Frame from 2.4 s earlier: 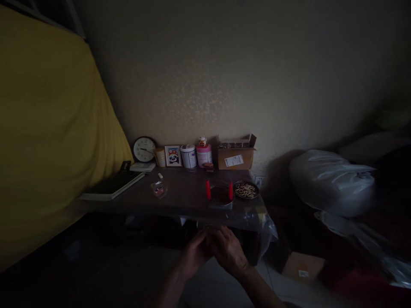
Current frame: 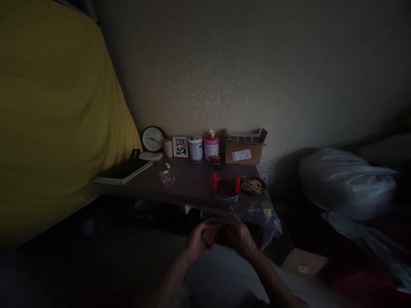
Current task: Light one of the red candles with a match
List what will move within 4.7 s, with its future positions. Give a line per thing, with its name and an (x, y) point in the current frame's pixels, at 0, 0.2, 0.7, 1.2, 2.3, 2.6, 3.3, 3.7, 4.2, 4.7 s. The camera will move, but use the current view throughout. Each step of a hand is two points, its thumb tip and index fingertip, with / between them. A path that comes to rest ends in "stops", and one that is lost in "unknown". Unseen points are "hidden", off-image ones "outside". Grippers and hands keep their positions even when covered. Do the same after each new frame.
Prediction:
small brown matchbox: (209, 234) (210, 234) (208, 234) (207, 231) (207, 230) (207, 229) (209, 226) (214, 225) stops
right hand: (228, 226)/(219, 225) (224, 227)/(218, 228) (224, 228)/(220, 228) (222, 225)/(217, 227) (223, 226)/(220, 227) (215, 232)/(213, 225) (212, 231)/(213, 223) (219, 226)/(217, 220) stops

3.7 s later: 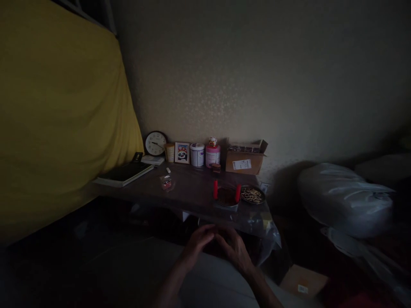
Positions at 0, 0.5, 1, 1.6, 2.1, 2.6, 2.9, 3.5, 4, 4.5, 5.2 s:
small brown matchbox: (213, 234) (214, 234) (214, 234) (211, 233) (212, 233) (211, 230) (210, 223) (212, 227) (212, 228) (212, 226) (214, 223)
left hand: (213, 233)/(216, 226) (213, 233)/(217, 227) (213, 234)/(216, 226) (212, 232)/(214, 228) (212, 231)/(213, 227) (210, 227)/(213, 223) (210, 221)/(213, 216) (210, 227)/(214, 222) (210, 227)/(214, 222) (211, 225)/(214, 222) (214, 222)/(215, 220)
right hand: (218, 234)/(216, 229) (219, 233)/(216, 228) (219, 233)/(216, 228) (227, 227)/(227, 225) (233, 222)/(232, 223) (236, 219)/(233, 222) (231, 215)/(229, 215) (224, 229)/(218, 222) (223, 229)/(217, 223) (224, 228)/(219, 223) (230, 228)/(224, 225)

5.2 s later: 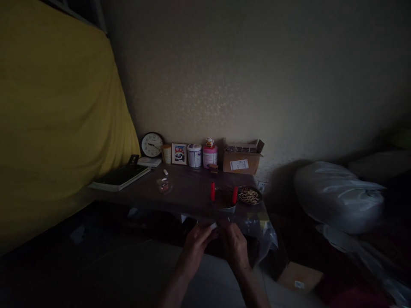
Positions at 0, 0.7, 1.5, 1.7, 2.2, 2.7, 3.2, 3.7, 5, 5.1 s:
small brown matchbox: (212, 228) (210, 230) (200, 224) (197, 226) (196, 227) stops
wooden matchstick: hidden hidden (236, 216) (237, 216) (236, 217) (232, 214) (229, 204) (224, 198) (218, 184) (217, 184)
left hand: (211, 227)/(213, 225) (208, 228)/(211, 224) (199, 224)/(199, 222) (197, 225)/(198, 223) (196, 226)/(197, 225) stops
right hand: (228, 233)/(221, 230) (226, 232)/(223, 228) (243, 219)/(241, 219) (244, 218)/(241, 220) (241, 220)/(239, 220) (239, 216)/(237, 218) (236, 206)/(234, 208) (228, 198)/(228, 201) (223, 187)/(224, 189) (223, 186)/(223, 188)

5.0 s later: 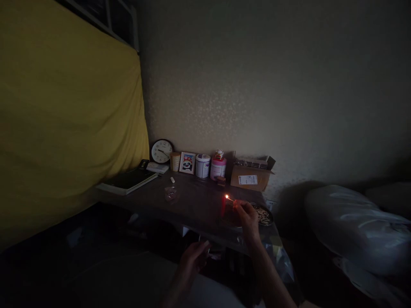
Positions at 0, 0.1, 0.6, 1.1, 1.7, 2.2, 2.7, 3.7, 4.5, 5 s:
small brown matchbox: (205, 247) (205, 247) (205, 246) (206, 246) (206, 245) (206, 245) (206, 246) (209, 248) (210, 247) (215, 252)
wooden matchstick: (231, 199) (230, 199) (228, 196) (227, 197) (227, 197) (227, 197) (239, 192) (272, 227) (267, 216) hidden
left hand: (205, 242)/(206, 245) (204, 243)/(207, 244) (204, 244)/(207, 244) (205, 243)/(209, 243) (205, 244)/(209, 243) (205, 243)/(209, 243) (205, 242)/(207, 244) (206, 245)/(208, 245) (207, 243)/(209, 246) (215, 253)/(213, 254)
right hand: (236, 203)/(236, 204) (236, 202)/(236, 204) (233, 198)/(232, 200) (232, 198)/(230, 200) (231, 199)/(230, 200) (232, 199)/(231, 201) (245, 195)/(243, 200) (275, 230)/(272, 231) (268, 219)/(265, 219) (223, 253)/(219, 250)

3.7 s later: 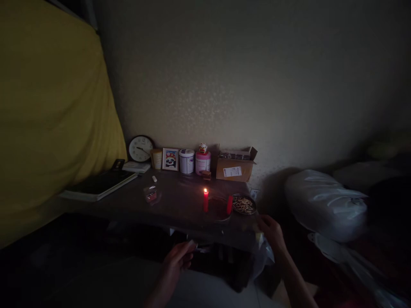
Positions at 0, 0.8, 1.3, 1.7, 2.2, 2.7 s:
small brown matchbox: (192, 246) (194, 244) (199, 249) (199, 250) stops
wooden matchstick: (254, 216) (249, 206) hidden hidden hidden hidden
left hand: (189, 243)/(192, 243) (190, 242)/(192, 244) (198, 251)/(198, 251) (202, 254)/(201, 254) (201, 258)/(200, 256) (201, 258)/(200, 256)
right hand: (257, 218)/(255, 219) (250, 208)/(248, 209) (206, 250)/(202, 247) (204, 254)/(200, 249) (202, 257)/(200, 255) (202, 258)/(201, 256)

